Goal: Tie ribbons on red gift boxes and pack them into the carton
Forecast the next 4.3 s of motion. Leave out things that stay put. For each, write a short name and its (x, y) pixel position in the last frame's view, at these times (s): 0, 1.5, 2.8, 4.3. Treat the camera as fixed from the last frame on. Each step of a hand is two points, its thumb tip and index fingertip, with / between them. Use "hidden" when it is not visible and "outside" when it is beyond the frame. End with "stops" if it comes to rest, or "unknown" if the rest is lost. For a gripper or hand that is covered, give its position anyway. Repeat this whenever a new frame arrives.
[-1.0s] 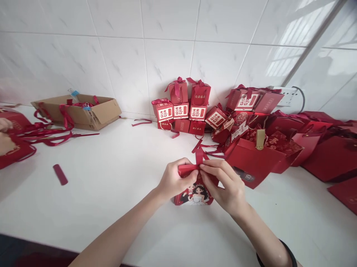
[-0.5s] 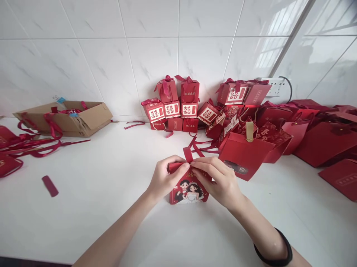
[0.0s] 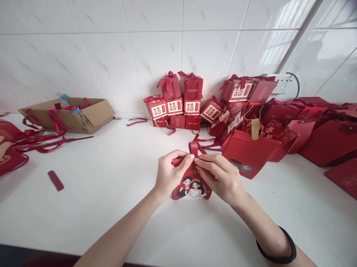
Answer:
red gift box with bride and groom picture: (191, 182) (193, 183) (196, 186) (195, 190)
left hand: (193, 155)/(192, 161) (192, 162)/(191, 164) (191, 167)/(192, 175) (204, 186)/(192, 180)
right hand: (200, 167)/(194, 163) (201, 164)/(201, 154) (200, 175)/(196, 176) (205, 188)/(209, 196)

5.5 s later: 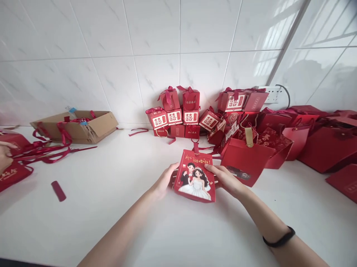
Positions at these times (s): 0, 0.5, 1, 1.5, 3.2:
red gift box with bride and groom picture: (195, 177) (198, 185) (188, 191) (189, 191) (207, 186)
left hand: (179, 161)/(187, 167) (176, 159)/(183, 156) (187, 168)/(185, 172) (187, 168)/(186, 174) (197, 183)/(200, 164)
right hand: (203, 163)/(199, 172) (203, 167)/(198, 166) (197, 177)/(194, 166) (197, 177)/(193, 172) unknown

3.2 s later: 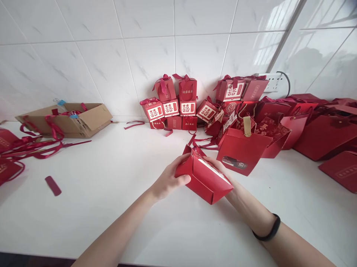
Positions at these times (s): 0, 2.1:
left hand: (193, 175)/(196, 155) (170, 157)/(176, 168)

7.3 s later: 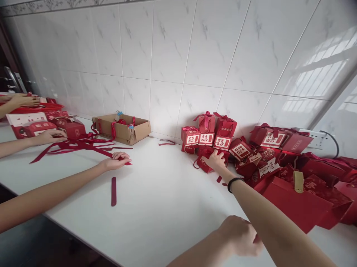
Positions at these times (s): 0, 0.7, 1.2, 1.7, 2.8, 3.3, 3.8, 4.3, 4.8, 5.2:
red cube gift box with ribbon and gold emblem: (206, 159) (239, 218) (242, 221) (248, 225) (251, 228) (248, 213) (253, 234) (233, 195) (242, 196) (244, 195)
red gift bag with gold strap: (293, 205) (293, 205) (320, 222) outside hidden hidden hidden outside stops
left hand: (261, 245)/(258, 246) (211, 175)/(214, 177) (226, 186)/(227, 186) (231, 190)/(231, 188) (232, 192)/(234, 191) (233, 199)/(235, 192) (232, 201)/(224, 182) (221, 181)/(216, 172) (236, 193)/(232, 192) (242, 196)/(234, 203)
right hand: (203, 157)/(214, 152) (252, 224)/(249, 191) (345, 217)/(353, 222) outside unknown

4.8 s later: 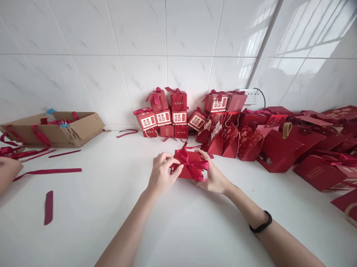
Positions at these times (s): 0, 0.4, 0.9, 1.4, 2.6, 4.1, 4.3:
red cube gift box with ribbon and gold emblem: (189, 165) (190, 164) (187, 169) (179, 167) (184, 167) stops
left hand: (181, 165)/(179, 166) (185, 167)/(181, 175) (182, 169)/(171, 151) (182, 167)/(170, 154) (182, 165)/(179, 161) (182, 168)/(174, 153) (185, 168)/(177, 152)
right hand: (195, 181)/(196, 151) (196, 179)/(197, 149) (196, 182)/(195, 150) (191, 178)/(191, 164) (196, 163)/(193, 167) (193, 167)/(189, 165) (192, 170)/(189, 169)

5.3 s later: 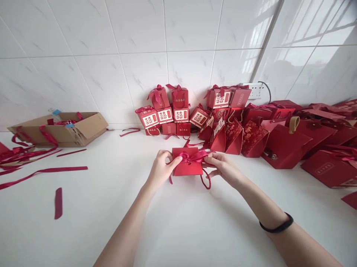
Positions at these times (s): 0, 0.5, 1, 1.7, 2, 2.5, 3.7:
red cube gift box with ribbon and gold emblem: (187, 162) (187, 165) (187, 165) (186, 164) (189, 166) (189, 168) (189, 175)
left hand: (180, 158)/(171, 162) (163, 147)/(159, 154) (136, 148)/(134, 154) (174, 154)/(171, 162) (177, 157)/(170, 165) (177, 156)/(176, 167) (172, 157)/(170, 172)
right hand: (203, 157)/(205, 162) (219, 150)/(220, 151) (240, 145)/(250, 151) (195, 150)/(197, 159) (200, 154)/(199, 163) (204, 151)/(205, 167) (206, 162)/(208, 169)

